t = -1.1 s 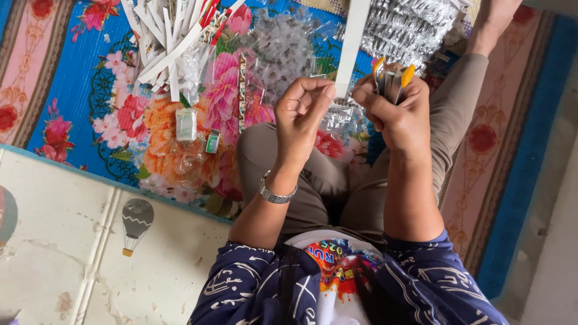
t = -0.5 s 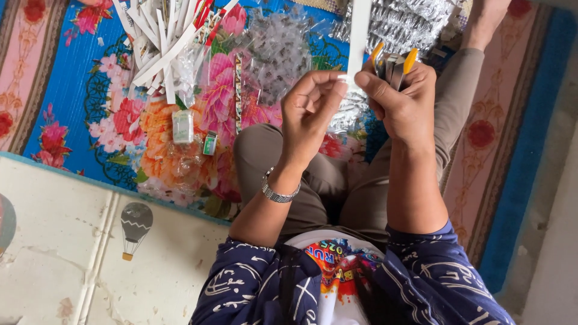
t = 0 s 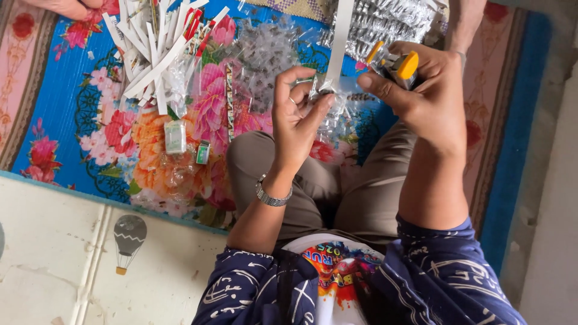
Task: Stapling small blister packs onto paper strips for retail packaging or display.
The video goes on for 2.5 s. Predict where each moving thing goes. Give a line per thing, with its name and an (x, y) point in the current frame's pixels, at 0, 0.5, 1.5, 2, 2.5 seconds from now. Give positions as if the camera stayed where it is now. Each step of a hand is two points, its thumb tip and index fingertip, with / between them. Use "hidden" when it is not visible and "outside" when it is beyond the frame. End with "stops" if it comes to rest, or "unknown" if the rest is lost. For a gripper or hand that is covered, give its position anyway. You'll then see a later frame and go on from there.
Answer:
white paper strip: (340, 41) (354, 31) (360, 28) (363, 33) (373, 43)
yellow and metal stapler: (394, 66) (397, 47) (412, 61) (412, 68) (411, 67)
small clear blister pack: (325, 92) (340, 87) (342, 90) (343, 94) (341, 105)
left hand: (331, 102)/(310, 74) (319, 90)/(346, 75) (352, 103)/(341, 82) (350, 101)/(344, 98) (350, 111)/(345, 108)
right hand: (363, 79)/(388, 89) (361, 72)/(387, 77) (362, 69)/(374, 72) (362, 73)/(372, 64) (388, 84)/(386, 70)

